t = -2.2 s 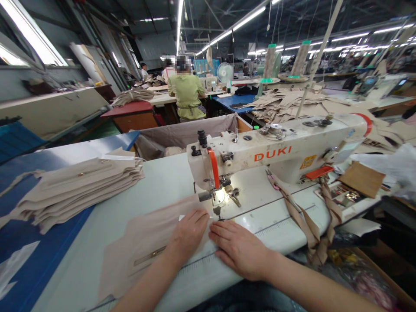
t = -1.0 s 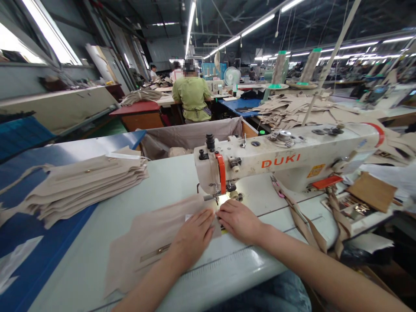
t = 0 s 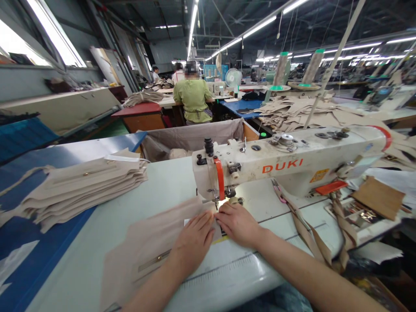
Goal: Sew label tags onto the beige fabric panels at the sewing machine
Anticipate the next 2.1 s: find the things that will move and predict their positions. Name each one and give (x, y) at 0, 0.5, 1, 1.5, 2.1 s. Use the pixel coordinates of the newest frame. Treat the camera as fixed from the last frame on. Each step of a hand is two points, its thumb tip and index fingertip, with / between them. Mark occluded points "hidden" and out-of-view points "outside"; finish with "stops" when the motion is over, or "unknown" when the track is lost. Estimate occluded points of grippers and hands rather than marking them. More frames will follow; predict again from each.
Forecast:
beige fabric panel with zipper: (159, 248) (164, 239) (165, 236) (164, 238) (165, 232)
white label tag: (187, 222) (190, 214) (191, 213) (192, 213) (190, 209)
left hand: (210, 230)/(216, 217) (213, 222)/(217, 212) (214, 221)/(219, 211) (214, 220)/(219, 210) (213, 215)/(218, 208)

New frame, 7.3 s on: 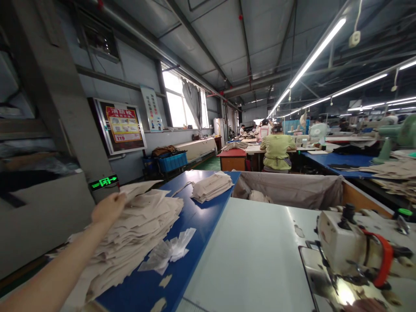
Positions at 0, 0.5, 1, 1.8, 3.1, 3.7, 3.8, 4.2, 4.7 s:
beige fabric panel with zipper: (170, 208) (212, 205) (247, 291) (274, 295) (278, 305) (279, 303) (277, 302) (270, 294) (270, 289)
white label tag: hidden hidden hidden hidden hidden (166, 260) (165, 259) (223, 274) (319, 298)

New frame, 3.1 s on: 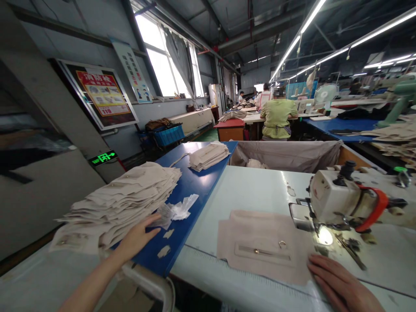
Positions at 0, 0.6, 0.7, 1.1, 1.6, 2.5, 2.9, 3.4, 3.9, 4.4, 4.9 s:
beige fabric panel with zipper: (263, 246) (264, 246) (262, 245) (259, 240) (264, 238) (271, 239) (271, 237) (269, 237) (267, 238) (269, 231) (272, 227)
white label tag: hidden (164, 220) (163, 220) (222, 229) (301, 241) (316, 246) (316, 247) (314, 247) (283, 229) (286, 222) (287, 218)
left hand: (160, 225)/(163, 217) (162, 222)/(165, 225) (159, 219)/(162, 221) (213, 223)/(217, 216) (294, 241)/(297, 249) (299, 242)/(310, 249) (299, 242)/(311, 249) (299, 243)/(310, 249) (302, 250)/(309, 249) (310, 242)/(315, 235) (311, 238)/(317, 232)
right hand: (318, 286)/(306, 267) (317, 281)/(306, 266) (317, 281)/(305, 266) (314, 272)/(301, 261) (326, 287)/(310, 267) (327, 286)/(313, 271) (327, 286)/(314, 271) (327, 286)/(313, 271) (321, 259)/(314, 253) (321, 241)/(318, 242) (321, 239)/(318, 241)

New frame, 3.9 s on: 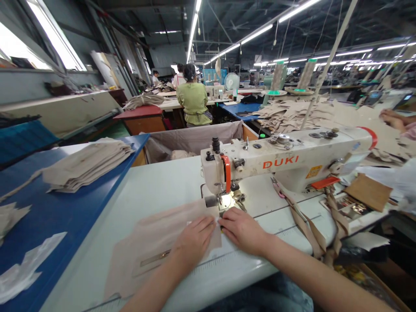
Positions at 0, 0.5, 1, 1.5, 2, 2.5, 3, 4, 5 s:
beige fabric panel with zipper: (162, 248) (170, 237) (172, 231) (171, 228) (173, 224) (156, 249) (154, 287) (100, 195) (103, 191)
white label tag: (190, 223) (194, 214) (195, 209) (195, 208) (194, 203) (204, 218) (197, 268) (131, 184) (133, 180)
left hand: (208, 231)/(217, 225) (216, 219)/(221, 210) (217, 215)/(222, 206) (216, 215)/(222, 207) (216, 207)/(220, 201) (196, 230)/(200, 209) (148, 306)/(170, 281) (77, 219)/(87, 197) unknown
right hand: (222, 230)/(219, 227) (224, 213)/(223, 214) (224, 212)/(223, 213) (223, 211)/(224, 212) (223, 210)/(225, 213) (225, 213)/(223, 216) (226, 217)/(221, 219) unknown

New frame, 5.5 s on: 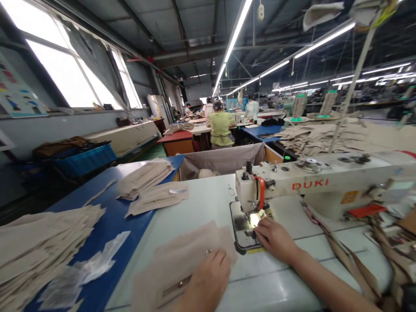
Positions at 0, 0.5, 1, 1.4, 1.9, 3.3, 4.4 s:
beige fabric panel with zipper: (185, 267) (194, 261) (198, 261) (198, 258) (207, 259) (211, 258) (206, 255)
white label tag: hidden hidden hidden hidden hidden (88, 275) (185, 246)
left hand: (224, 272)/(229, 268) (224, 252)/(225, 233) (232, 253)/(232, 233) (235, 253)/(233, 232) (140, 250)/(146, 237) (94, 281)/(101, 280) (182, 254)/(188, 257)
right hand: (257, 231)/(256, 237) (246, 261)/(241, 261) (247, 257)/(243, 259) (249, 254)/(239, 248) (247, 268)/(240, 259) (250, 270)/(242, 260) (247, 260)/(239, 258)

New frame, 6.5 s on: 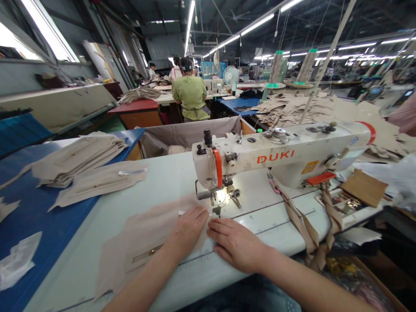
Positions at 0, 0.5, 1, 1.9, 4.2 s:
beige fabric panel with zipper: (155, 244) (154, 244) (155, 245) (165, 225) (60, 159)
white label tag: (182, 212) (183, 214) (182, 217) (190, 203) (112, 145)
left hand: (202, 218)/(208, 221) (201, 219)/(209, 219) (203, 223)/(211, 215) (210, 210)/(216, 202) (74, 172)/(90, 164)
right hand: (212, 250)/(205, 234) (213, 251)/(205, 235) (213, 222)/(210, 219) (217, 205)/(216, 207) (218, 214)/(213, 217)

